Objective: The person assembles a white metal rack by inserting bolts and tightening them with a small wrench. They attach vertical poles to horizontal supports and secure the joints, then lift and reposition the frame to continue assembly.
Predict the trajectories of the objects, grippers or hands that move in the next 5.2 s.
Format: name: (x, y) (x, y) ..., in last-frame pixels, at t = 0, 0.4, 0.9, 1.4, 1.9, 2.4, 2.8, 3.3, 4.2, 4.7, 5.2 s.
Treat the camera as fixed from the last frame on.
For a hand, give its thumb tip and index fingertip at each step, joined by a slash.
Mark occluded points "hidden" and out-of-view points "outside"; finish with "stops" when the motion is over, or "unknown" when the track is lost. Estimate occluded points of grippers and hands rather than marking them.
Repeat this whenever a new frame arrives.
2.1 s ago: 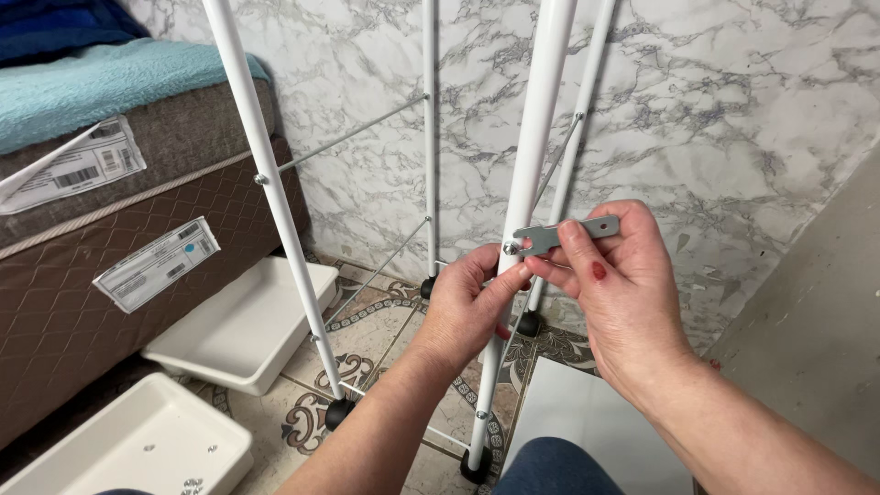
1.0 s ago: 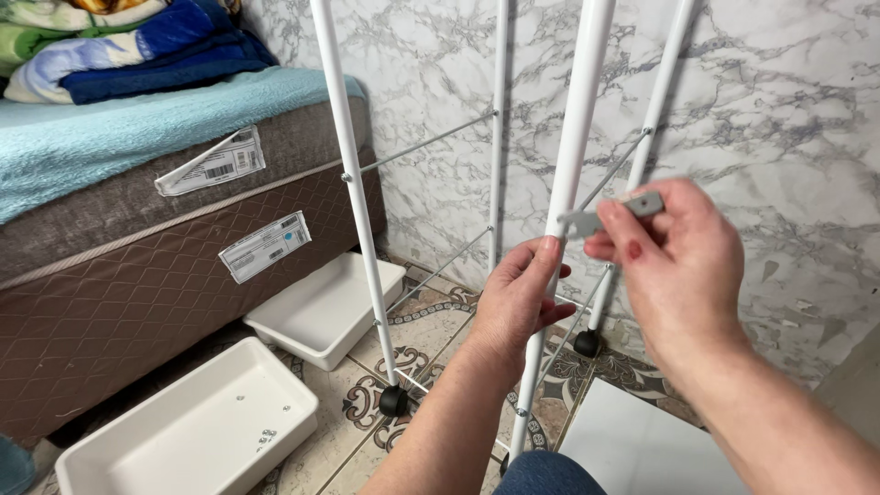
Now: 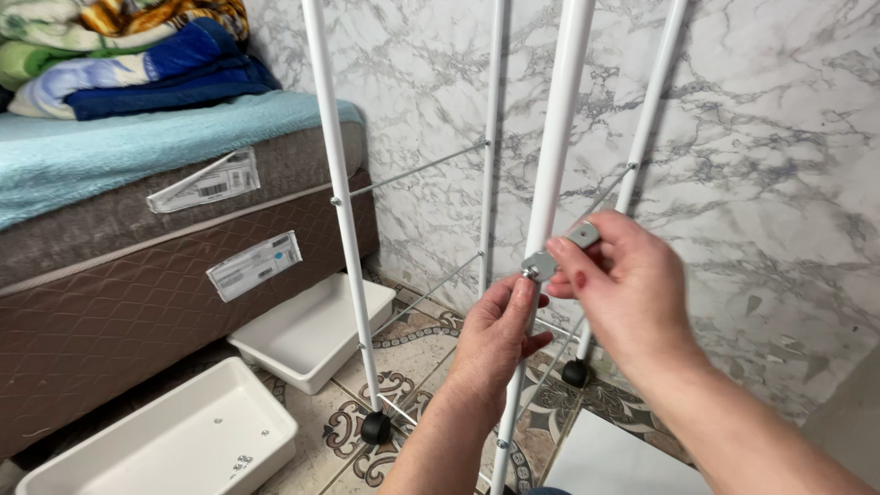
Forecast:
small flat metal wrench: (560, 252) (551, 243) (557, 241) (552, 244) (548, 250) (562, 232) (556, 248) (576, 247) (590, 357) (590, 350) (582, 344)
left hand: (524, 278)/(542, 282) (523, 277)/(536, 285) (530, 278)/(546, 294) (526, 275)/(543, 293) (521, 273)/(540, 294) (521, 277)/(542, 294) (527, 279)/(546, 293) (514, 269)/(541, 290) (515, 264)/(525, 290) stops
right hand: (549, 240)/(555, 249) (542, 236)/(549, 242) (550, 233)/(558, 241) (548, 236)/(553, 240) (543, 239)/(551, 245) (557, 226)/(565, 233) (550, 239)/(554, 237) (574, 232)/(576, 237) (563, 307)/(521, 287) (565, 296)/(523, 285) (560, 286)/(519, 286)

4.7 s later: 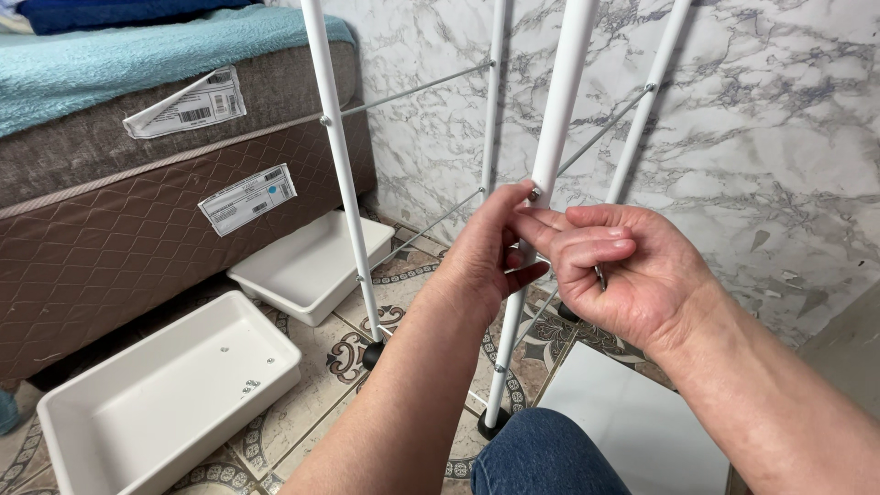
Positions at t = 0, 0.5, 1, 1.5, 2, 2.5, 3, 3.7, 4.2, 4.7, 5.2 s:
small flat metal wrench: (601, 276) (592, 270) (600, 251) (584, 258) (581, 258) (580, 266) (579, 275) (579, 275) (575, 266) stops
left hand: (526, 187)/(533, 211) (523, 188)/(529, 212) (547, 187)/(526, 199) (553, 194)/(515, 169) (540, 198)/(534, 183) (548, 198)/(533, 189) (547, 202)/(528, 195) (545, 202)/(545, 183) (550, 190)/(540, 184) (551, 190)/(551, 177) (552, 197)/(542, 184)
right hand: (579, 217)/(530, 209) (572, 208)/(526, 209) (576, 212)/(562, 216) (556, 218)/(543, 219) (552, 216)/(544, 223) (551, 236)/(546, 232) (550, 236)/(525, 219) (555, 234)/(533, 221) stops

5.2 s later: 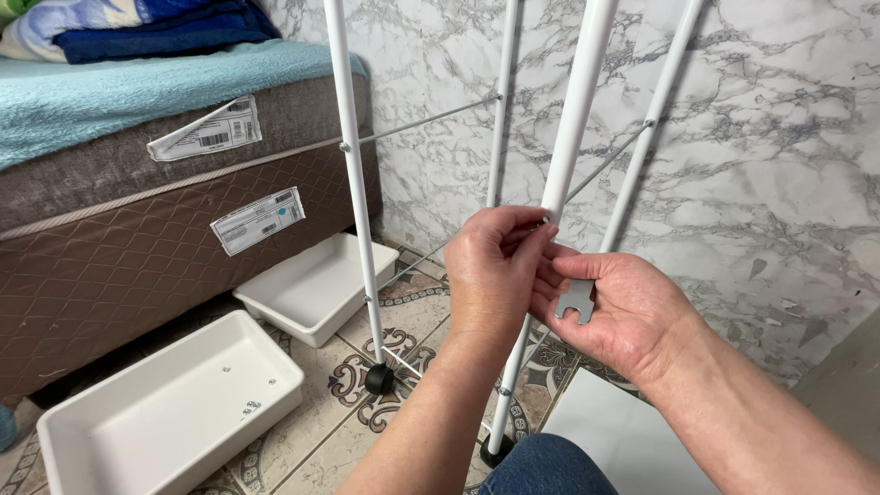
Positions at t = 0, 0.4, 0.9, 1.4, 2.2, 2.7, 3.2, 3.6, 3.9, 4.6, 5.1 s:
small flat metal wrench: (579, 293) (580, 296) (580, 296) (577, 294) (489, 314) (373, 361) (309, 383) (269, 374) (281, 375) (333, 311) (381, 252)
small silver cap nut: (546, 219) (548, 226) (546, 222) (543, 219) (409, 286) hidden hidden hidden hidden (208, 315) (208, 315)
left hand: (552, 228)/(542, 216) (546, 232)/(545, 214) (544, 237)/(540, 220) (551, 225)/(538, 220) (403, 286)/(407, 285) (305, 362)/(319, 355) (245, 399)/(282, 384) (242, 399)/(272, 389) (247, 400)/(275, 405) (315, 341)/(325, 341) (335, 217)/(352, 228)
right hand: (557, 259)/(537, 246) (559, 263)/(538, 249) (558, 262)/(533, 248) (556, 263)/(532, 251) (459, 287)/(437, 278) (341, 352)/(327, 342) (292, 389)/(271, 385) (261, 390)/(239, 399) (276, 388)/(264, 382) (330, 324)/(333, 336) (370, 225)/(359, 239)

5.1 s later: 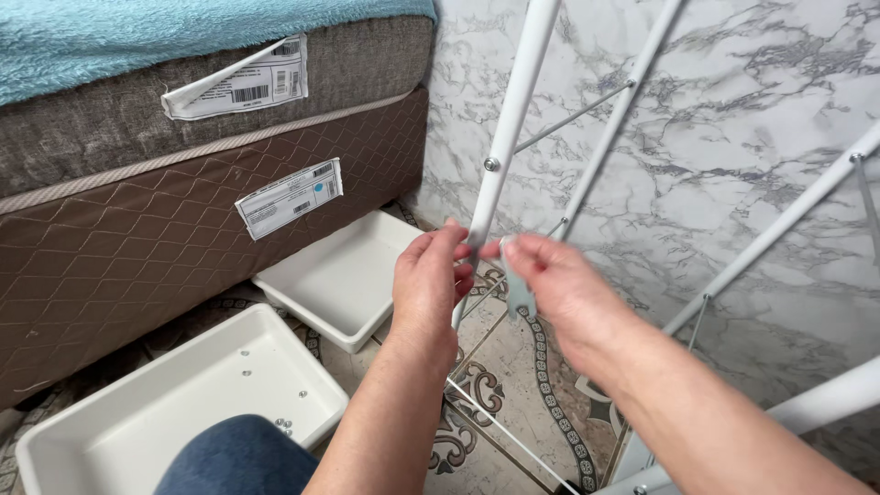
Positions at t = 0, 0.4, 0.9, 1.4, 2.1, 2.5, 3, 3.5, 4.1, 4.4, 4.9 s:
small flat metal wrench: (517, 285) (600, 149) (557, 145) (558, 198) (560, 258) (559, 257) (566, 254) (566, 251) (566, 255) (561, 258) (556, 260)
small silver cap nut: (491, 164) (491, 164) (519, 152) (510, 154) (502, 150) (500, 153) (498, 153) stops
left hand: (455, 223)/(466, 236) (536, 197)/(508, 178) (518, 157)/(519, 161) (533, 165)/(503, 144) (514, 144)/(495, 145) (522, 154)/(481, 126) (513, 157)/(501, 134) (506, 155)/(496, 141) (507, 152)/(486, 133) (504, 150)/(492, 142) (501, 143)/(490, 149)
right hand: (507, 244)/(480, 256) (639, 142)/(615, 149) (586, 136)/(560, 149) (545, 169)/(547, 199) (526, 223)/(503, 225) (526, 220)/(505, 225) (533, 222)/(510, 227) (532, 219)/(501, 221) (527, 224)/(511, 225) (525, 231)/(511, 233) (522, 237)/(510, 240)

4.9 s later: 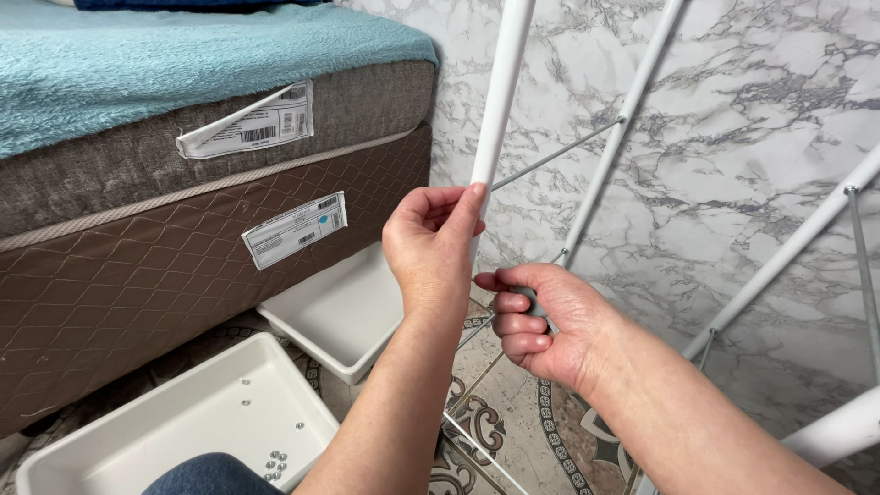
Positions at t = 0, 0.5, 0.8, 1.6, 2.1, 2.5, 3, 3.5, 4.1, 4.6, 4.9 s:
small flat metal wrench: (533, 302) (532, 302) (533, 302) (533, 306) (534, 307) (531, 306) (528, 306) (419, 358) (405, 394) (396, 420) (428, 405)
small silver cap nut: (469, 197) (469, 199) (471, 195) (470, 198) (469, 199) hidden hidden hidden hidden (215, 404) (215, 404)
left hand: (476, 191)/(468, 195) (481, 205)/(458, 179) (479, 201)/(471, 188) (475, 189)/(471, 195) (478, 206)/(468, 188) (480, 190)/(473, 192) (453, 197)/(452, 200) (355, 373)/(362, 372) (281, 468)/(294, 456) (345, 426)/(362, 431) (412, 403)/(418, 406)
right hand: (500, 279)/(489, 283) (499, 277)/(486, 280) (501, 278)/(489, 280) (497, 280)/(486, 284) (497, 282)/(486, 286) (495, 284)/(486, 286) (495, 283)/(483, 287) (390, 344)/(379, 352) (332, 438)/(329, 447) (380, 383)/(373, 402) (421, 366)/(407, 382)

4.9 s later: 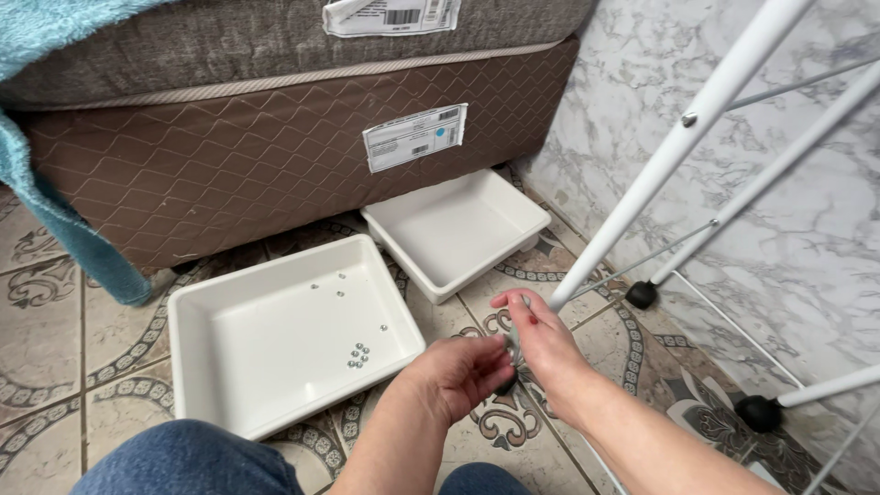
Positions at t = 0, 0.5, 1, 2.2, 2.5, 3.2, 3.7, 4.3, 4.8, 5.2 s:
small flat metal wrench: (516, 341) (553, 338) (550, 323) (542, 313) (532, 296) (510, 259) (559, 331) (552, 330) (553, 315) (548, 324)
left hand: (497, 335)/(501, 340) (529, 337)/(515, 317) (540, 325)/(534, 310) (539, 320)/(534, 314) (536, 323)/(529, 313) (540, 325)/(532, 312) (542, 328)/(533, 309) (540, 344)/(536, 317) (532, 351)/(537, 318) (530, 347)/(532, 322)
right hand: (516, 300)/(497, 313) (576, 364)/(559, 370) (556, 330)/(563, 341) (551, 317)/(548, 310) (538, 304)/(533, 302) (522, 255)/(510, 246) (564, 335)/(570, 335) (560, 335)/(568, 355) (565, 324)/(579, 338) (557, 334)/(569, 357)

